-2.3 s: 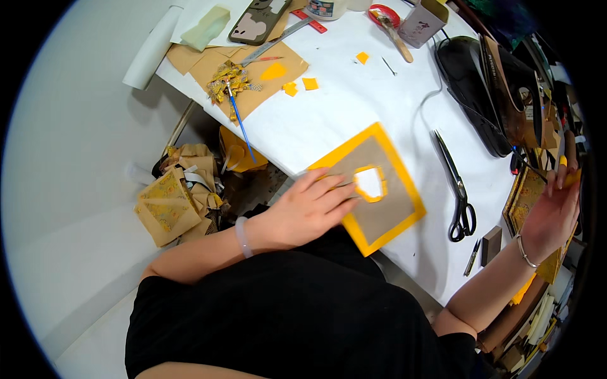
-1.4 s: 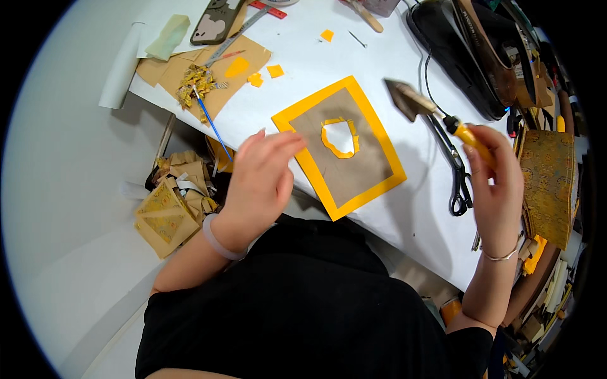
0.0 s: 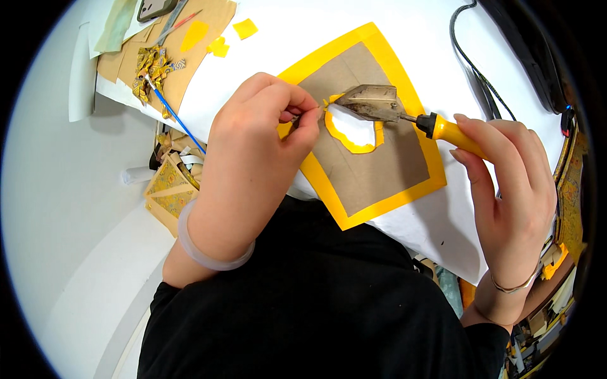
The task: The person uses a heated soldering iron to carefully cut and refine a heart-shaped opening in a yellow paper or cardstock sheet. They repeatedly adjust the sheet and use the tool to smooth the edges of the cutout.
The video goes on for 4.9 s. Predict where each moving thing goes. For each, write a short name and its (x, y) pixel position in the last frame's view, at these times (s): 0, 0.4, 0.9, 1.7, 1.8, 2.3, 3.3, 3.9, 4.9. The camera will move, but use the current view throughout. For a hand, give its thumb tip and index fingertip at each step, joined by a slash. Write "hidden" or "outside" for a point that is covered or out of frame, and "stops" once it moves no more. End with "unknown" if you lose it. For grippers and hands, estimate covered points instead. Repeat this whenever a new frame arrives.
yellow-handled soldering iron with triangular tip: (425, 124) (434, 113) (426, 119) (415, 124) (411, 124) (402, 109) (427, 120) (426, 118) (411, 129)
left hand: (308, 113)/(303, 108) (318, 119)/(312, 106) (311, 117)/(308, 109) (310, 116)/(307, 109) (309, 116)/(306, 111) (311, 115)/(296, 105) (313, 122)/(308, 114) (316, 123)/(309, 114) (309, 122)/(303, 118)
right hand: (471, 153)/(467, 124) (481, 145)/(476, 116) (475, 150)/(469, 119) (464, 151)/(459, 121) (462, 149)/(456, 120) (459, 129)/(448, 100) (476, 150)/(472, 122) (478, 149)/(471, 118) (461, 153)/(459, 124)

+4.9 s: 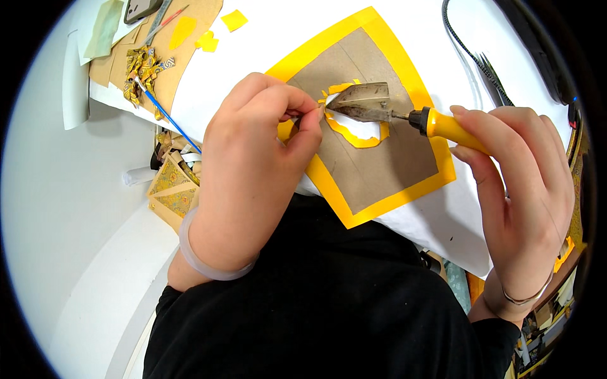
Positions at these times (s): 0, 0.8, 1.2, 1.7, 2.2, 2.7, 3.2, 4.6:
yellow-handled soldering iron with triangular tip: (418, 120) (404, 94) (449, 96) (434, 111) (415, 124) (417, 122) (414, 120) (419, 118)
left hand: (307, 115)/(300, 111) (322, 127)/(300, 120) (322, 113)/(306, 110) (307, 120)/(301, 116) (310, 122)/(304, 117) (308, 122)/(304, 116) (304, 119)/(297, 115) (308, 128)/(299, 122)
right hand: (471, 146)/(469, 115) (474, 118)/(461, 85) (509, 136)/(499, 104) (493, 143)/(486, 111) (474, 148)/(470, 118) (478, 145)/(470, 115) (478, 140)/(465, 113) (487, 141)/(471, 114)

